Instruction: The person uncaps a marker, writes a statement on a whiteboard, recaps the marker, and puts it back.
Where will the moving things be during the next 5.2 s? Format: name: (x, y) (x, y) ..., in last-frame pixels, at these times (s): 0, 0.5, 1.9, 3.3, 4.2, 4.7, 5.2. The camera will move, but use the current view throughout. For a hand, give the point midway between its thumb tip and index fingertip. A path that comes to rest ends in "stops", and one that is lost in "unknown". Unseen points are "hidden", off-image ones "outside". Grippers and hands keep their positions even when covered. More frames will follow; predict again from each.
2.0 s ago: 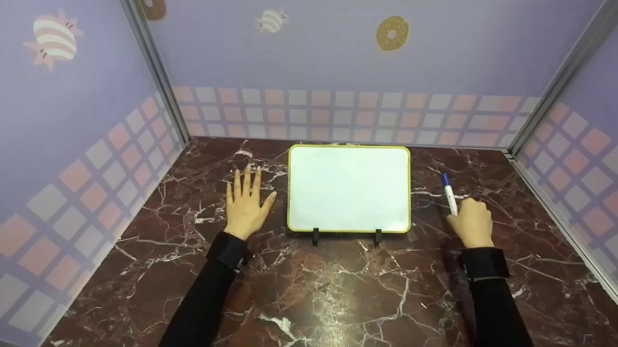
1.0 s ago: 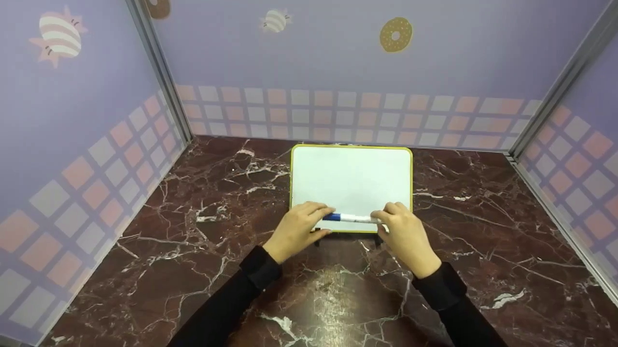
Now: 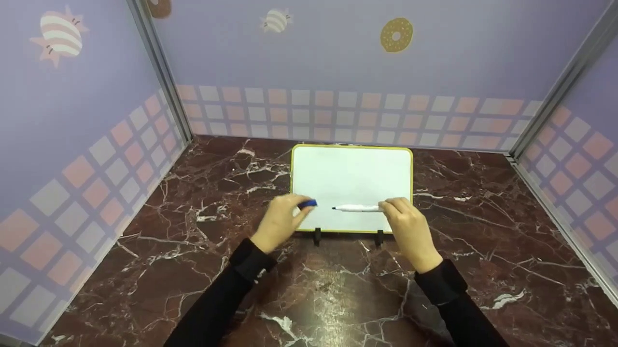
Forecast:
white marker with blue end: (363, 208) (364, 206) (359, 210) (355, 219) (371, 202) (333, 191) (327, 190)
blue marker cap: (307, 204) (254, 194) hidden (265, 223) hidden hidden hidden
left hand: (311, 201) (250, 194) (297, 187) (342, 219) (294, 177) (289, 187) (288, 187)
right hand: (377, 203) (378, 202) (374, 205) (359, 208) (360, 192) (322, 183) (316, 182)

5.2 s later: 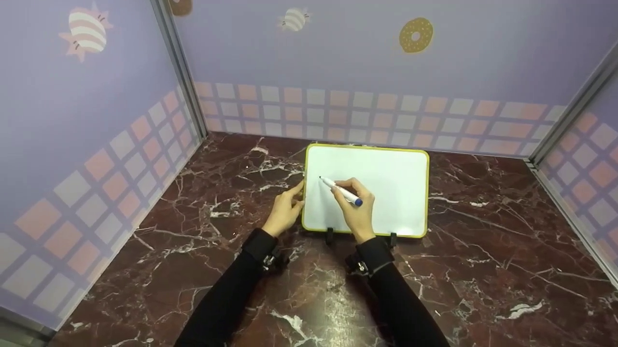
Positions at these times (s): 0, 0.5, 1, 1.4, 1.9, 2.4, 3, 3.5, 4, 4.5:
white marker with blue end: (341, 191) (343, 199) (343, 196) (350, 192) (350, 196) (354, 196) (356, 197) (365, 189) (366, 194) (371, 188)
right hand: (330, 182) (333, 193) (334, 188) (341, 184) (343, 189) (349, 189) (349, 190) (355, 180) (360, 187) (362, 179)

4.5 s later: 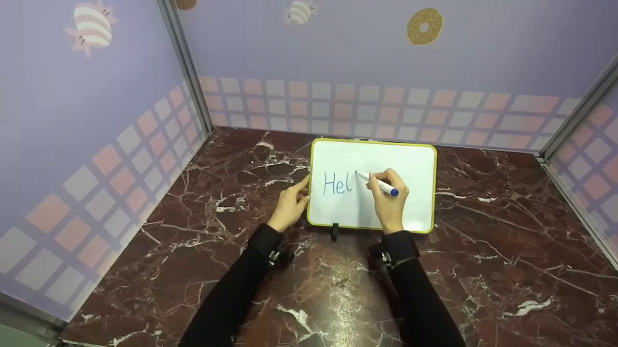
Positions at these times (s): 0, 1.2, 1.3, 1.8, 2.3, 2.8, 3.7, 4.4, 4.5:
white marker with blue end: (378, 183) (387, 188) (385, 188) (408, 189) (403, 189) (407, 189) (418, 189) (419, 188) (424, 188)
right hand: (368, 174) (384, 182) (382, 182) (402, 181) (396, 181) (402, 182) (413, 181) stops

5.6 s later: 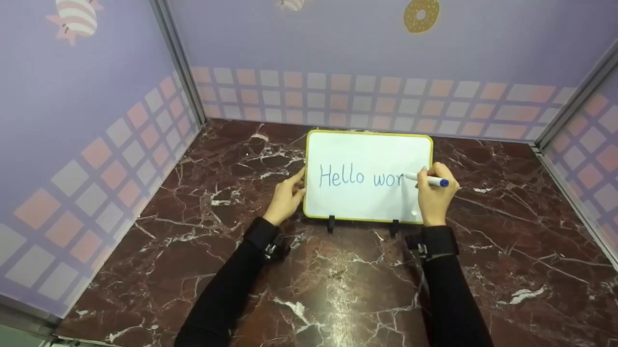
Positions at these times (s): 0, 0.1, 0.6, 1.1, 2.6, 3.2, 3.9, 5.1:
white marker with blue end: (425, 179) (431, 178) (429, 180) (441, 181) (442, 182) (446, 178) (448, 183) (454, 176)
left hand: (302, 174) (302, 174) (302, 174) (302, 174) (303, 174) (302, 174) (302, 174) (292, 185)
right hand: (423, 171) (426, 171) (425, 172) (439, 174) (440, 176) (441, 168) (446, 176) (452, 169)

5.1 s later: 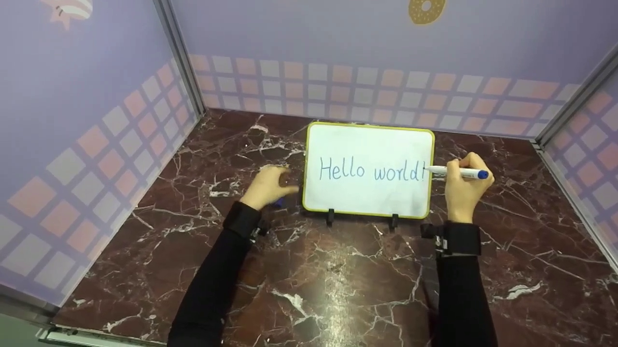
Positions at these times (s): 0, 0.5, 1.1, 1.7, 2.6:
white marker with blue end: (456, 172) (452, 170) (402, 173) (378, 179) (368, 168)
blue marker cap: (278, 203) (284, 198) (326, 178) (338, 185) (329, 176)
left hand: (291, 178) (278, 192) (322, 176) (337, 182) (329, 173)
right hand: (455, 165) (448, 161) (397, 163) (374, 170) (377, 153)

